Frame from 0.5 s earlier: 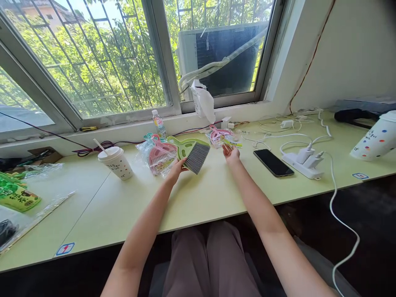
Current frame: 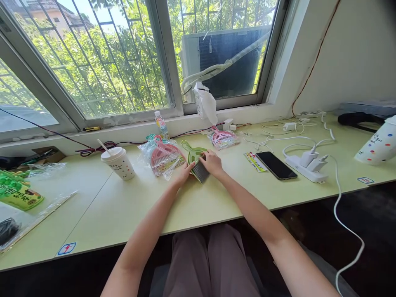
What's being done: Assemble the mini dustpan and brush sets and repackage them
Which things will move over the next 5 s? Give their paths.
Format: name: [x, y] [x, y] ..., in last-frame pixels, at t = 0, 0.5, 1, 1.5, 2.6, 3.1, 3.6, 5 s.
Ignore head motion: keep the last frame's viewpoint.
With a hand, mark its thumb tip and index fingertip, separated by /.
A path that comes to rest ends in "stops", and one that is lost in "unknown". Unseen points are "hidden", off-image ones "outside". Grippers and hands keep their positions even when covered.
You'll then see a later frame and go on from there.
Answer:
green mini dustpan: [197, 161] [199, 161] [201, 162] [197, 161] [203, 170] [202, 170] [209, 172] [211, 172]
green mini brush with grey bristles: [199, 165] [202, 167] [207, 165] [228, 144] [233, 165] [227, 165] [213, 174] [213, 173]
left hand: [196, 161]/[195, 158] [199, 161]/[199, 159] [203, 162]/[202, 162] [187, 157]/[188, 161] [189, 164]/[188, 171] [189, 166]/[188, 172] [194, 168]/[194, 162] [190, 169]/[196, 167]
right hand: [200, 156]/[200, 156] [198, 157]/[199, 155] [202, 155]/[203, 153] [226, 135]/[222, 140] [224, 159]/[228, 157] [221, 156]/[223, 154] [206, 167]/[208, 166] [202, 170]/[202, 168]

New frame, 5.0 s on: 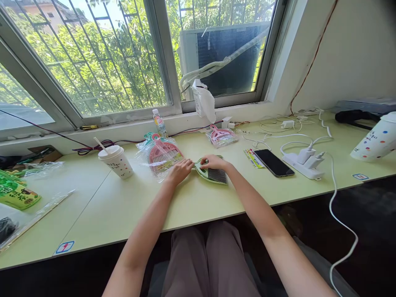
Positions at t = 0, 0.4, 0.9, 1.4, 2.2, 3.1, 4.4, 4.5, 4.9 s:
green mini dustpan: [209, 170] [208, 170] [209, 170] [209, 170] [207, 170] [202, 157] [193, 156] stops
green mini brush with grey bristles: [211, 171] [210, 171] [211, 170] [211, 170] [210, 170] [205, 162] [195, 158] stops
colorful paper label card: [254, 158] [254, 158] [254, 158] [254, 158] [254, 158] [254, 158] hidden hidden [226, 163]
left hand: [188, 167]/[194, 165] [190, 168]/[195, 166] [189, 168]/[195, 165] [189, 168]/[195, 165] [189, 167]/[195, 165] [200, 161]/[195, 153] [190, 161]/[185, 154] stops
right hand: [200, 168]/[201, 167] [199, 169]/[199, 167] [199, 167]/[199, 166] [200, 168]/[199, 166] [199, 168]/[198, 165] [201, 152]/[202, 150] [235, 154]/[234, 152] [233, 155]/[232, 152] [228, 156]/[231, 152]

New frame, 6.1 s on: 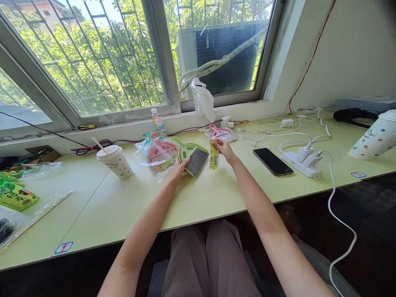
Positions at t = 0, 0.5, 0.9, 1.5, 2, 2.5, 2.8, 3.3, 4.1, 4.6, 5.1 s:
green mini dustpan: [191, 156] [194, 157] [190, 155] [190, 155] [191, 155] [190, 155] [191, 155] [190, 153] [186, 151] [187, 151] [193, 146]
green mini brush with grey bristles: [193, 158] [194, 160] [190, 157] [192, 158] [191, 156] [191, 156] [192, 157] [191, 155] [188, 152] [188, 151] [194, 147]
colorful paper label card: [214, 156] [202, 168] [192, 165] [198, 158] [195, 168] [198, 166] [196, 168] [198, 162] [196, 154] [195, 154] [202, 149]
left hand: [190, 158]/[183, 152] [193, 158]/[189, 153] [191, 158]/[185, 152] [188, 156]/[184, 152] [193, 162]/[186, 152] [191, 159]/[184, 152] [194, 162]/[188, 153] [192, 163]/[185, 153] [190, 160]/[182, 152] [188, 159]/[182, 150] [181, 154]/[174, 146]
right hand: [211, 142]/[213, 143] [197, 157]/[196, 153] [196, 160]/[195, 148] [195, 151]/[196, 153] [192, 163]/[194, 163] [194, 158]/[197, 160] [191, 162]/[194, 163] [200, 150]/[200, 145] [198, 153]/[202, 148] [196, 154]/[198, 151] [201, 151]/[204, 146]

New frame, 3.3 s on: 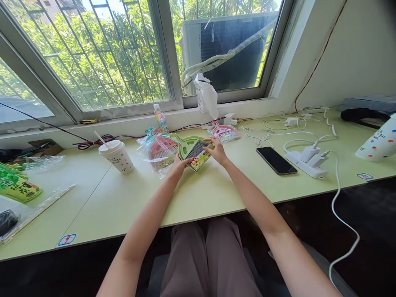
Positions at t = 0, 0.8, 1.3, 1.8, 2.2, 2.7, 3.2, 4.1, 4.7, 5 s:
green mini dustpan: [192, 150] [188, 147] [189, 147] [195, 142] [198, 142] [197, 144] [198, 143] [203, 139] [201, 133] [200, 142]
green mini brush with grey bristles: [193, 152] [190, 148] [190, 148] [197, 144] [198, 144] [198, 145] [200, 145] [204, 141] [203, 136] [201, 143]
colorful paper label card: [200, 159] [199, 151] [198, 150] [204, 146] [206, 145] [205, 147] [207, 145] [211, 142] [212, 137] [209, 144]
clear plastic bag: [158, 151] [158, 151] [158, 151] [158, 151] [158, 151] [159, 153] [167, 150] [177, 136] [169, 136] [164, 140]
left hand: [194, 160]/[187, 149] [192, 157]/[184, 149] [190, 156]/[184, 147] [183, 150]/[176, 142] [177, 159]/[178, 148] [172, 158]/[178, 154] [175, 158]/[185, 153] [171, 157]/[179, 152] [170, 157]/[175, 147] [169, 155]/[172, 144]
right hand: [203, 147]/[202, 142] [200, 150]/[205, 145] [198, 151]/[200, 148] [203, 148]/[206, 143] [205, 148]/[208, 143] [204, 149]/[207, 145] [207, 148]/[209, 144] [210, 144]/[213, 141] [210, 140]/[213, 136] [208, 146]/[210, 140]

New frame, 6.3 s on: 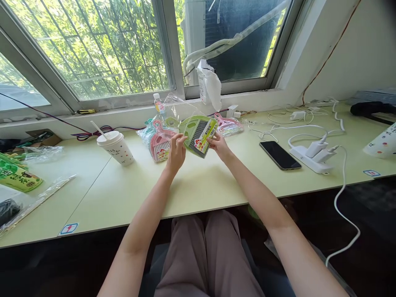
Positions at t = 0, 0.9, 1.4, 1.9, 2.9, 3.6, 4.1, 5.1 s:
green mini dustpan: [196, 133] [193, 131] [193, 132] [194, 132] [196, 133] [183, 146] [183, 146] [187, 144]
green mini brush with grey bristles: [197, 134] [195, 133] [195, 134] [196, 134] [197, 134] [185, 146] [185, 147] [188, 145]
colorful paper label card: [206, 136] [204, 136] [204, 137] [203, 138] [205, 139] [195, 149] [195, 150] [196, 146]
clear plastic bag: [184, 118] [189, 122] [190, 124] [192, 126] [193, 129] [181, 147] [181, 147] [185, 144]
left hand: [185, 144]/[187, 137] [190, 141]/[190, 136] [192, 141]/[190, 135] [192, 143]/[173, 133] [195, 150]/[198, 149] [189, 147]/[191, 135] [189, 147]/[190, 136] [193, 148]/[197, 137]
right hand: [205, 138]/[207, 133] [203, 138]/[206, 134] [200, 139]/[205, 135] [201, 140]/[206, 136] [201, 141]/[205, 137] [191, 151]/[192, 144] [190, 151]/[192, 145] [192, 147]/[195, 142]

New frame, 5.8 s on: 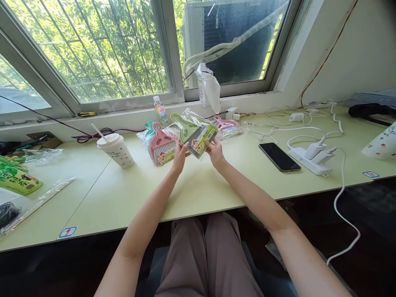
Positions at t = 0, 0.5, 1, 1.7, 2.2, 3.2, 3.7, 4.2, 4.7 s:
green mini dustpan: [196, 134] [194, 132] [195, 131] [201, 128] [196, 131] [194, 134] [194, 134] [193, 135] [180, 133]
green mini brush with grey bristles: [196, 135] [195, 134] [196, 134] [202, 131] [197, 134] [195, 135] [195, 135] [194, 137] [181, 135]
colorful paper label card: [204, 139] [202, 141] [203, 139] [206, 137] [203, 140] [202, 142] [201, 142] [200, 143] [186, 140]
clear plastic bag: [196, 131] [195, 130] [196, 129] [202, 128] [198, 130] [196, 133] [195, 133] [195, 134] [183, 135]
left hand: [187, 143]/[183, 133] [193, 144]/[182, 130] [196, 144]/[182, 131] [201, 147]/[199, 140] [197, 146]/[193, 141] [197, 147]/[190, 143] [196, 147]/[190, 142] [194, 147]/[188, 142] [181, 147]/[176, 141]
right hand: [203, 139]/[206, 138] [200, 141]/[204, 138] [199, 141]/[204, 139] [205, 138]/[209, 136] [200, 141]/[205, 138] [198, 143]/[203, 141] [198, 143]/[202, 141] [200, 138]/[202, 140] [212, 139]/[210, 131]

